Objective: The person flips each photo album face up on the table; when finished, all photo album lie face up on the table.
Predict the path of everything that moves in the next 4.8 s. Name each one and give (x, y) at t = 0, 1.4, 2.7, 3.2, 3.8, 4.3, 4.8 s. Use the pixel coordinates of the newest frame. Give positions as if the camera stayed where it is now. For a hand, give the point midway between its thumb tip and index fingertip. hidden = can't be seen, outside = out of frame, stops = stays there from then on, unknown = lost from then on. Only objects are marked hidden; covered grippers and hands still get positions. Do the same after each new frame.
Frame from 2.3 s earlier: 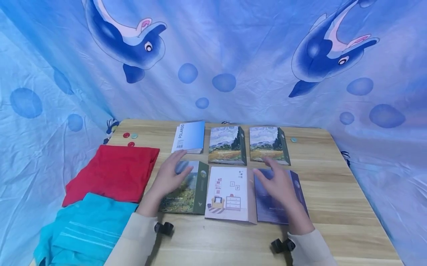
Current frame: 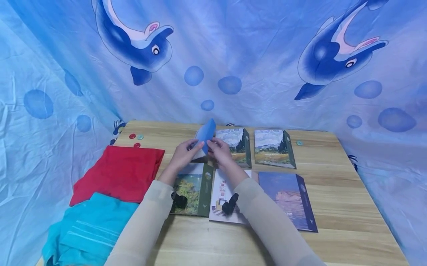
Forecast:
small blue Polaroid album: (204, 140) (195, 145) stops
wheat field painting album: (233, 148) (233, 148) (233, 148) (233, 147) (234, 145) (242, 142) (238, 142)
left hand: (196, 140) (178, 146) (213, 144) (223, 151) (225, 150) (233, 145) (229, 138)
right hand: (205, 140) (198, 147) (248, 140) (246, 146) (246, 145) (250, 140) (243, 137)

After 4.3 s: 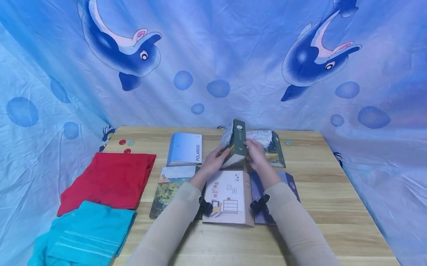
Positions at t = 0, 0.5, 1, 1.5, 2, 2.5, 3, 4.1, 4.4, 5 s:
wheat field painting album: (233, 143) (229, 143) (222, 143) (223, 149) stops
left hand: (224, 147) (220, 140) (213, 140) (208, 146) (210, 144) (232, 142) (249, 148) (259, 149) (265, 143) (257, 140)
right hand: (241, 141) (234, 138) (230, 147) (232, 148) (233, 146) (262, 134) (276, 143) (281, 142) (279, 138) (267, 138)

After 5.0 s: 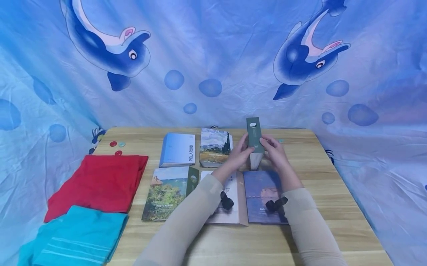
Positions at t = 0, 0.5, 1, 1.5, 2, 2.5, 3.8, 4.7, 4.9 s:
wheat field painting album: (254, 142) (252, 142) (248, 142) (258, 150) (254, 151) stops
left hand: (249, 139) (246, 137) (240, 138) (244, 144) (233, 144) (205, 150) (166, 198) (161, 204) (162, 199)
right hand: (259, 137) (258, 147) (259, 149) (267, 149) (266, 147) (248, 152) (187, 183) (185, 187) (188, 184)

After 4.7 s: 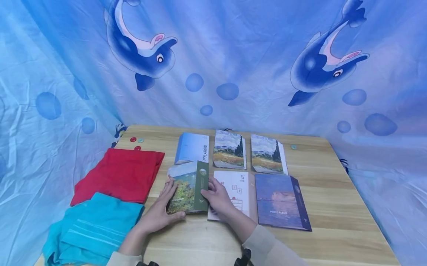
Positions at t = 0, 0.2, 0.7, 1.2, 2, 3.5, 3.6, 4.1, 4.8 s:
green garden painting album: (188, 188) (191, 187) (200, 183) (193, 182) (182, 180) (182, 187) stops
left hand: (177, 198) (178, 193) (187, 184) (182, 178) (164, 179) (187, 177) (193, 178) (214, 186) (232, 207)
right hand: (199, 183) (202, 181) (209, 174) (198, 174) (189, 182) (222, 173) (228, 171) (246, 177) (244, 179)

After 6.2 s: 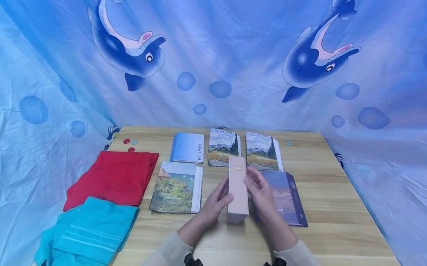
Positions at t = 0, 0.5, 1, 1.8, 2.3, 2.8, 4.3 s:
pale pink illustrated album: (238, 189) (229, 188) (224, 188) (224, 192) stops
purple cliff painting album: (278, 198) (278, 198) (278, 198) (278, 198) (278, 198) (278, 198) (288, 196)
left hand: (227, 185) (227, 188) (210, 184) (207, 187) (230, 184) (266, 205) (278, 198)
right hand: (242, 173) (233, 181) (233, 182) (238, 180) (263, 172) (293, 177) (297, 180)

